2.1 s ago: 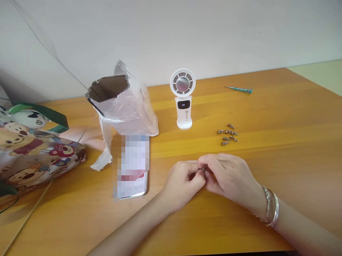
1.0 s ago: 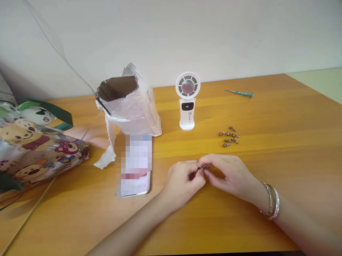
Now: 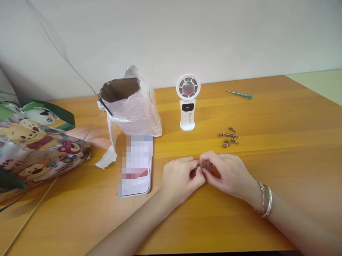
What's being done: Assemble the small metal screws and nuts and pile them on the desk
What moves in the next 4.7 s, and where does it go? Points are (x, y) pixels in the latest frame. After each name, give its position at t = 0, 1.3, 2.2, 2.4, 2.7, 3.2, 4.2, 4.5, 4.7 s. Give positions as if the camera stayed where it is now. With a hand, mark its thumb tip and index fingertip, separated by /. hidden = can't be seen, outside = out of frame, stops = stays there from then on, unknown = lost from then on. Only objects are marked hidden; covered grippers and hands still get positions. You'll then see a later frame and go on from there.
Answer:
small metal screw with nut: (201, 165) (204, 166) (201, 161) (202, 161) (200, 160) (199, 158) stops
left hand: (197, 171)/(194, 179) (200, 169)/(198, 181) (200, 165)/(203, 169) (201, 163)/(202, 172) (200, 162)/(199, 174) (200, 162)/(200, 171) (199, 161)/(199, 157) stops
right hand: (205, 168)/(203, 166) (206, 167)/(205, 167) (208, 165)/(206, 164) (207, 164)/(208, 163) (216, 151)/(218, 158) (207, 158)/(206, 158) (206, 159)/(205, 160) (206, 157)/(207, 158) (207, 155)/(207, 156)

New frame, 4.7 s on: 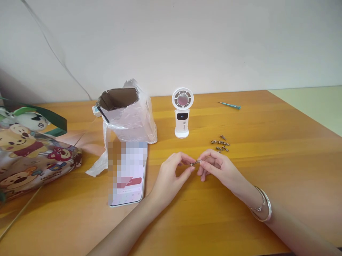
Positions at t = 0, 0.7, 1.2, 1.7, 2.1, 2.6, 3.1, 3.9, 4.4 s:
small metal screw with nut: (194, 164) (197, 166) (195, 164) (196, 164) (196, 163) (196, 163) (195, 162) (229, 142) (228, 143)
left hand: (191, 168)/(194, 165) (192, 168)/(196, 167) (192, 167)/(194, 165) (192, 167)/(192, 168) (191, 166)/(192, 167) (191, 166)/(194, 165) (191, 164)/(190, 166) (188, 175)/(198, 180) (180, 169)/(192, 171)
right hand: (200, 162)/(200, 164) (202, 166)/(201, 170) (199, 165)/(199, 164) (201, 166)/(198, 166) (199, 166)/(197, 165) (199, 167)/(195, 164) (199, 165)/(198, 162) (235, 143)/(235, 145) (235, 145)/(232, 144)

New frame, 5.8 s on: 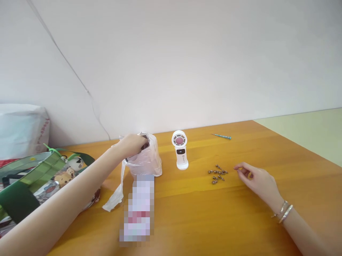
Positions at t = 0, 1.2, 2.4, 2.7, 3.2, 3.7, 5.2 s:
small metal screw with nut: hidden (137, 142) (200, 203) (200, 205) (201, 208) (198, 200) (202, 209)
left hand: (139, 146)/(142, 150) (139, 146)/(134, 146) (196, 202)/(197, 209) (196, 207)/(194, 213) (196, 208)/(194, 215) (195, 201)/(196, 209) (196, 212)/(200, 220)
right hand: (240, 173)/(237, 172) (237, 173)/(236, 173) (201, 205)/(200, 207) (202, 208)/(200, 209) (203, 209)/(202, 211) (201, 204)/(198, 205) (206, 213)/(203, 211)

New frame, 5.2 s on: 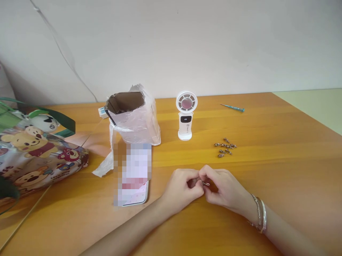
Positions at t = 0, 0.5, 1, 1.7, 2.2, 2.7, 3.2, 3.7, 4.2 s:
small metal screw with nut: (205, 183) (206, 185) (204, 177) (201, 175) (201, 175) (206, 183) (205, 181) (203, 178) (198, 175)
left hand: (198, 185)/(202, 193) (198, 185)/(202, 195) (203, 174)/(199, 194) (200, 178)/(198, 192) (199, 181)/(199, 193) (200, 188)/(200, 199) (200, 182)/(196, 197) (201, 179)/(202, 194) (197, 175)/(197, 191)
right hand: (208, 186)/(207, 186) (208, 187)/(208, 187) (205, 181)/(203, 180) (207, 175)/(202, 178) (207, 176)/(201, 177) (211, 185)/(206, 185) (209, 183)/(205, 182) (206, 180)/(201, 181) (202, 174)/(197, 177)

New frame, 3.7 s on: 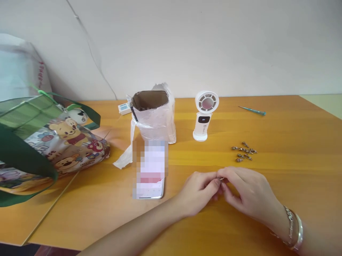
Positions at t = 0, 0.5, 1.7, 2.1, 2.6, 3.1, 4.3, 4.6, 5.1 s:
small metal screw with nut: (222, 179) (217, 175) (218, 172) (220, 172) (221, 172) (222, 180) (219, 172) (217, 171) (219, 173)
left hand: (219, 180)/(220, 196) (216, 175)/(215, 192) (218, 170)/(218, 186) (220, 172)/(219, 187) (222, 172)/(221, 188) (223, 177)/(215, 194) (218, 169)/(220, 182) (217, 174)/(219, 186) (218, 173)/(218, 186)
right hand: (225, 181)/(220, 182) (221, 175)/(215, 178) (221, 175)/(217, 173) (224, 173)/(219, 175) (224, 174)/(218, 175) (225, 184)/(222, 181) (224, 174)/(223, 179) (223, 173)/(219, 174) (223, 173)/(218, 175)

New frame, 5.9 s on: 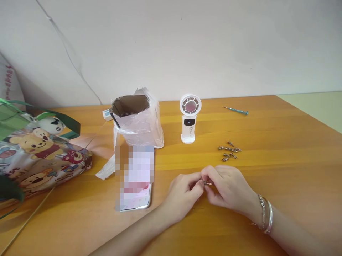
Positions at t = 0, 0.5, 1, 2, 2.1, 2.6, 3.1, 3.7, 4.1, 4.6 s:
left hand: (201, 183)/(203, 196) (203, 179)/(202, 196) (205, 181)/(203, 198) (202, 183)/(200, 198) (201, 181)/(198, 196) (200, 178)/(197, 197) (203, 177)/(200, 197) (205, 183)/(200, 198) (206, 189)/(205, 202) (203, 189)/(201, 206)

